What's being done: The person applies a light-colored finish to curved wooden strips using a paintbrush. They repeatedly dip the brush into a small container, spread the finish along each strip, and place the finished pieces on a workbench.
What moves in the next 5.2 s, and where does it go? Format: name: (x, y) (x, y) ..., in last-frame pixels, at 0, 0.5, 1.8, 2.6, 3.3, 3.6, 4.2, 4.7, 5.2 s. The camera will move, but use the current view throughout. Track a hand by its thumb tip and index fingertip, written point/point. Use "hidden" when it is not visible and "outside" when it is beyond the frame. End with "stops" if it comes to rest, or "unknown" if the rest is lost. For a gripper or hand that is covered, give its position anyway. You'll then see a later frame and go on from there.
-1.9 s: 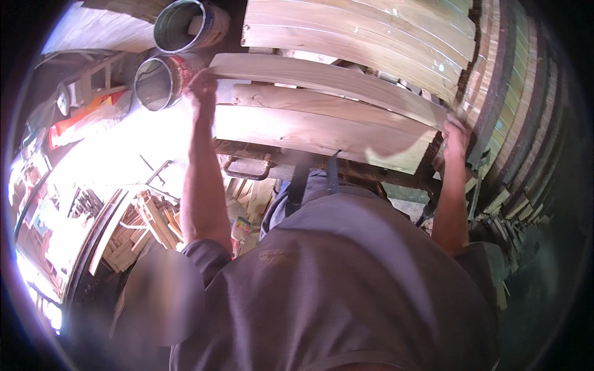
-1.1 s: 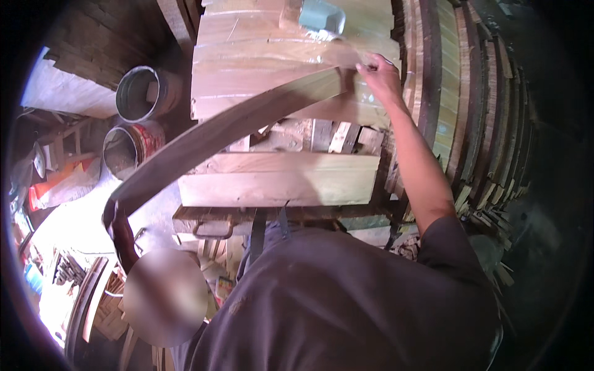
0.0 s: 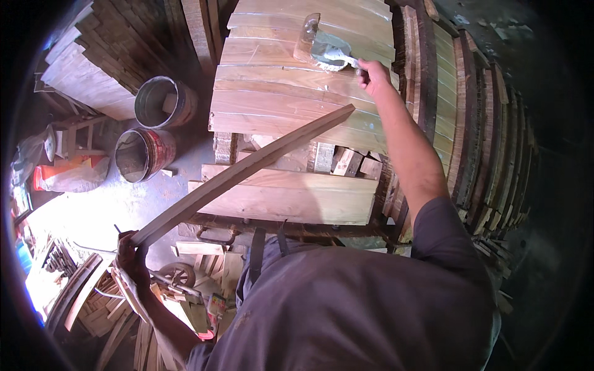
curved wooden strip: (249, 165) (207, 204) (208, 224) (205, 214) (233, 187) (240, 177) (244, 174) (237, 169) (240, 171)
white-handled brush: (345, 58) (309, 101) (311, 156) (255, 167) (321, 143) (357, 75) (340, 52) (347, 99) (324, 148)
left hand: (142, 243)/(137, 236) (154, 249)/(142, 242) (164, 256)/(149, 250) (162, 255)/(123, 246) (153, 267)/(116, 256) (149, 262)/(114, 250) (140, 262)/(107, 250) (138, 261)/(105, 248) (138, 266)/(102, 255)
right hand: (357, 58)/(358, 65) (330, 103)/(328, 111) (322, 164)/(324, 155) (276, 177)/(274, 165) (335, 150)/(336, 141) (378, 83)/(382, 83) (347, 50)/(353, 53) (371, 94)/(369, 98) (334, 151)/(338, 150)

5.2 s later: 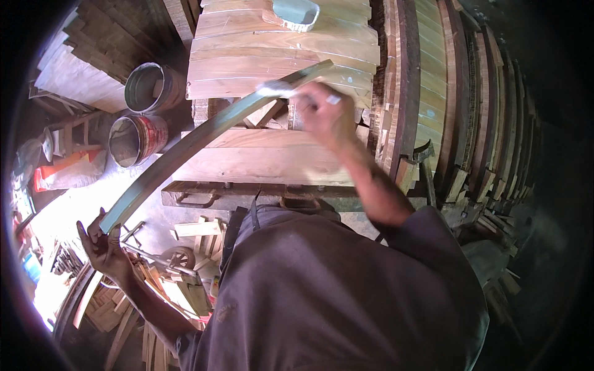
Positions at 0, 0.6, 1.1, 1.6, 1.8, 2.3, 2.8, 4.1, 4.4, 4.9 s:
curved wooden strip: (212, 129) (214, 126) (211, 124) (211, 120) (211, 119) (214, 120) (210, 126) (187, 154) (174, 174) (179, 172)
white-handled brush: (290, 93) (334, 69) (324, 76) (299, 79) (322, 96) (350, 69) (335, 67) (161, 201) (270, 110) (127, 248)
left hand: (114, 227)/(83, 218) (110, 229)/(79, 220) (105, 227)/(76, 218) (107, 227)/(78, 218) (108, 225)/(80, 216) (108, 226)/(79, 216) (108, 227)/(79, 218) (125, 227)/(88, 221) (134, 222)/(96, 217) (139, 223)/(102, 219)
right hand: (298, 92)/(303, 93) (340, 72)/(341, 75) (325, 92)/(329, 86) (327, 91)/(321, 97) (338, 103)/(333, 107) (361, 76)/(362, 75) (351, 70)/(350, 72) (174, 211)/(167, 204) (283, 112)/(285, 104) (130, 251)/(126, 245)

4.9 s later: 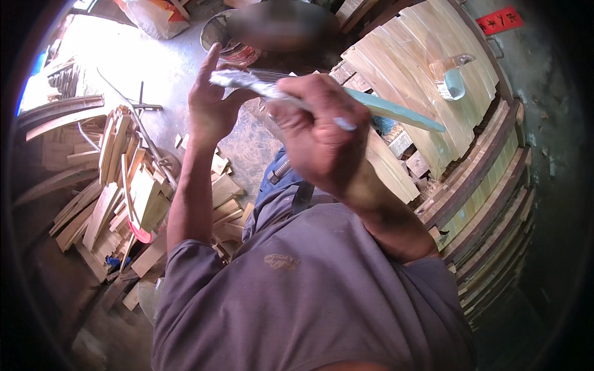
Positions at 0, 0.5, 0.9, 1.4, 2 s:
curved wooden strip: (357, 99) (345, 94) (354, 95) (357, 81) (371, 116)
white-handled brush: (269, 91) (442, 132) (466, 98) (461, 93) (461, 93)
left hand: (257, 89)/(221, 45) (238, 84)/(208, 48) (233, 72)/(205, 38) (233, 45)/(210, 19) (306, 52)/(297, 29)
right hand: (285, 97)/(292, 88) (452, 141)/(455, 142) (471, 107)/(472, 99) (430, 137)/(432, 131) (427, 193)/(425, 192)

